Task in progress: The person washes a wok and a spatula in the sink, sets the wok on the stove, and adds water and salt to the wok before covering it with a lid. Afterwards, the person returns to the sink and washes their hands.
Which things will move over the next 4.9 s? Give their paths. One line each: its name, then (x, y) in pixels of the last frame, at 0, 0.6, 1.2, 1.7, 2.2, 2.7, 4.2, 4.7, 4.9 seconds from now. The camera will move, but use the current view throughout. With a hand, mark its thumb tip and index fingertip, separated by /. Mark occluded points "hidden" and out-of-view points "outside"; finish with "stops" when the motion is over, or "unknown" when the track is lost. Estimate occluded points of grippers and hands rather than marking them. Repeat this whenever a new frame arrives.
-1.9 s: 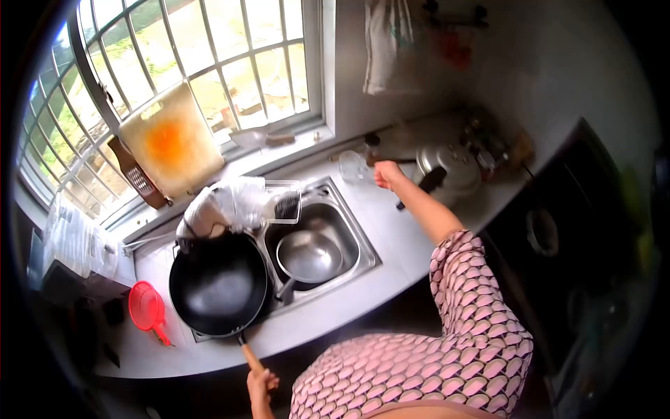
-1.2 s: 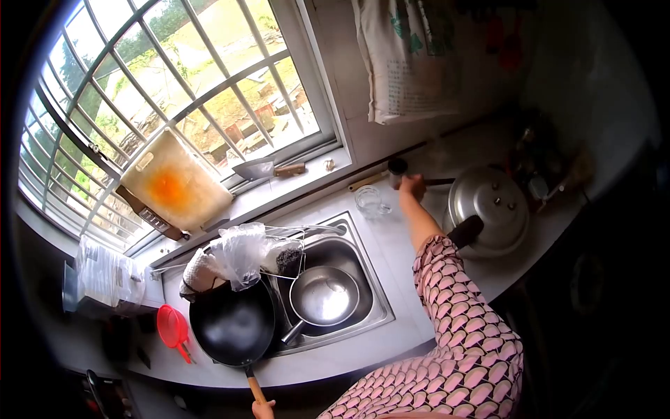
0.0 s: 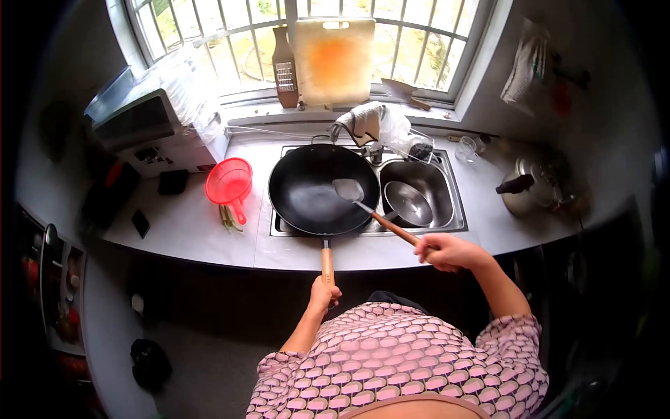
black wok with wooden handle: (323, 191) (331, 180) (335, 182) (331, 187) stops
metal spatula with wooden handle: (381, 219) (363, 197) (363, 197) (376, 198) (343, 198) (346, 193) (357, 183) (374, 207) (343, 201)
right hand: (430, 261)/(420, 256) (381, 200)/(376, 179) (368, 196)/(360, 181) (412, 189)/(397, 191) (392, 197)/(373, 192) (385, 209)/(370, 200) (387, 188)/(377, 185) (418, 192)/(402, 194) (376, 207)/(367, 203)

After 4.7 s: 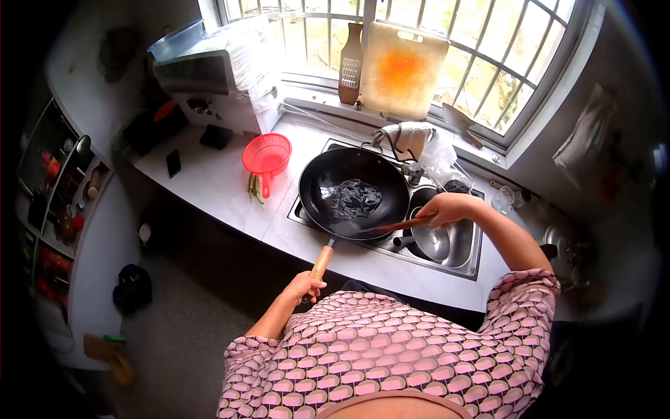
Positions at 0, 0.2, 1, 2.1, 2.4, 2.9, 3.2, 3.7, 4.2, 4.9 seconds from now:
black wok with wooden handle: (354, 194) (354, 194) (352, 194) (360, 163) (364, 184) (367, 190) (366, 192) (366, 192) (365, 193) (359, 195)
metal spatula with wooden handle: (387, 226) (363, 209) (369, 205) (417, 220) (411, 219) (397, 214) (399, 210) (399, 210) (399, 210) (406, 216)
left hand: (324, 284)/(319, 283) (325, 283)/(320, 282) (320, 259)/(334, 263) (299, 229)/(297, 221) (318, 250)/(316, 249) (335, 271)/(338, 266) (332, 275)/(335, 271) (335, 276)/(337, 272) (334, 275)/(337, 271) (329, 274)/(333, 271)
right hand: (436, 226)/(419, 223) (392, 226)/(386, 220) (394, 226)/(385, 217) (449, 252)/(443, 236) (442, 242)/(433, 235) (427, 238)/(417, 230) (396, 191)/(395, 176) (401, 202)/(394, 192) (388, 182)/(387, 181) (426, 227)/(421, 221)

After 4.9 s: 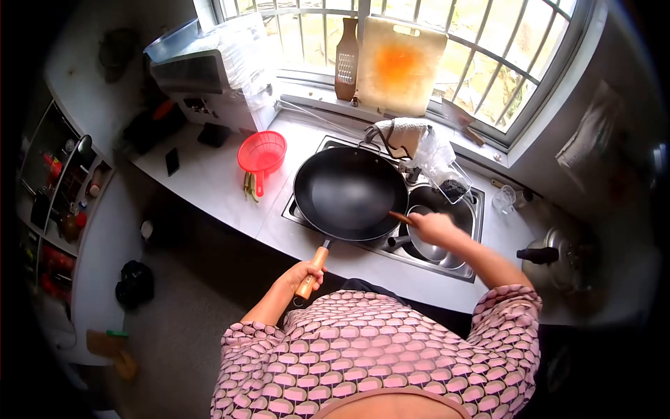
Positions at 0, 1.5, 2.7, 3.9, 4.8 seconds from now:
black wok with wooden handle: (351, 194) (346, 194) (347, 192) (376, 159) outside
metal spatula with wooden handle: (398, 217) (364, 226) (365, 227) (429, 239) (423, 410)
left hand: (320, 274)/(324, 271) (317, 271)/(322, 269) (315, 273)/(318, 269) (293, 226)/(292, 216) outside
right hand: (419, 228)/(414, 221) (411, 233)/(395, 223) (419, 238)/(402, 225) (454, 278)/(454, 261) outside

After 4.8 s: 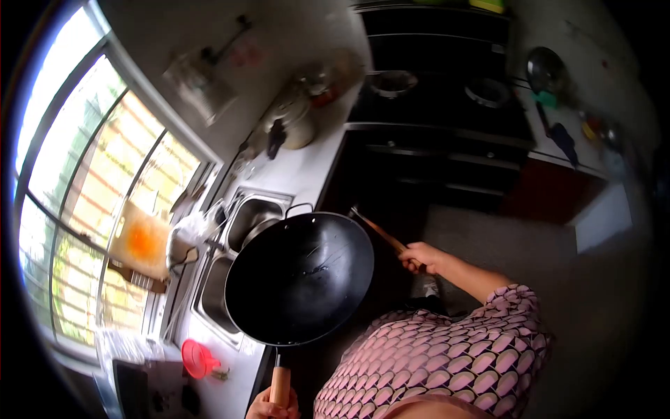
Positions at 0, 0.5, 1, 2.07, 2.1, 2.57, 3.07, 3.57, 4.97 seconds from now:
black wok with wooden handle: (299, 279) (477, 112) (498, 80) (484, 86) stops
metal spatula with wooden handle: (384, 235) (527, 243) (568, 251) (491, 94) stops
brown cabinet door with gray, black-edged back: hidden (557, 204) (557, 204) (557, 204) (557, 204) (557, 204) (557, 204) (569, 205) (589, 225)
left hand: (287, 405)/(295, 393) (452, 164)/(452, 168) (472, 92)/(477, 97) (442, 83)/(452, 93) (440, 82)/(453, 93) (500, 127)/(510, 138) (582, 162)/(582, 161) (577, 166)/(577, 162) (576, 168)/(576, 166)
right hand: (399, 256)/(399, 257) (521, 250)/(519, 256) (561, 251)/(561, 252) (501, 96)/(497, 99) (499, 96)/(496, 99) (530, 134)/(523, 140) (583, 184)/(582, 185) (586, 184)/(587, 185) (569, 187)/(571, 185)

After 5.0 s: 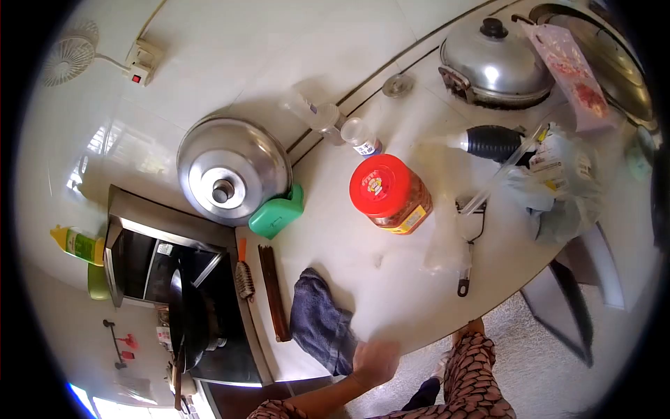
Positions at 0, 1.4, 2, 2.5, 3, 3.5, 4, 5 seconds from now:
black stove knob: (256, 380) (256, 380) (256, 380) (256, 380) (250, 384) (240, 386) (235, 398) hidden
left hand: (396, 353)/(395, 350) (393, 360)/(389, 355) outside outside outside outside outside unknown
right hand: (461, 280)/(468, 268) (431, 378)/(426, 370) outside (261, 412)/(263, 411) (266, 375)/(257, 378) (260, 374)/(256, 374) outside outside

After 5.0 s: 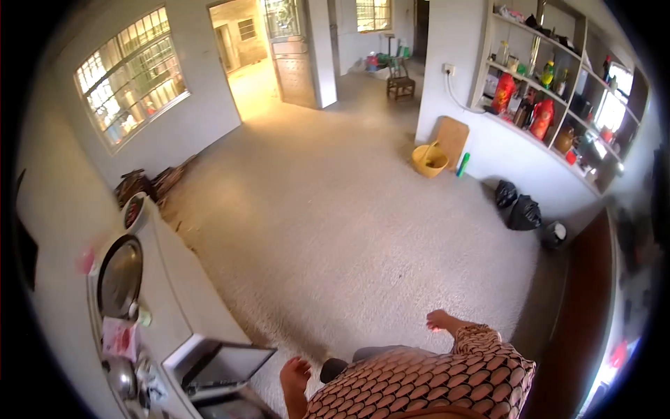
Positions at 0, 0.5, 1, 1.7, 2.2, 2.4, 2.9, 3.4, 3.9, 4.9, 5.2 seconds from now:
left hand: (293, 360)/(297, 357) (266, 183)/(266, 183) (288, 202)/(287, 202) (351, 95)/(351, 96) (340, 103)/(338, 105) (347, 96)/(346, 98) (408, 64)/(408, 65) (393, 70)/(392, 70) (425, 57)/(426, 57) (453, 61)/(452, 61) (469, 62)/(469, 62)
right hand: (429, 319)/(427, 318) (418, 261)/(418, 263) (390, 172)/(392, 176) (401, 123)/(401, 126) (412, 101)/(413, 103) (411, 87)/(413, 90) (426, 78)/(426, 81) (434, 63)/(435, 65) (444, 58)/(445, 59) (467, 60)/(469, 62) (476, 65)/(477, 67)

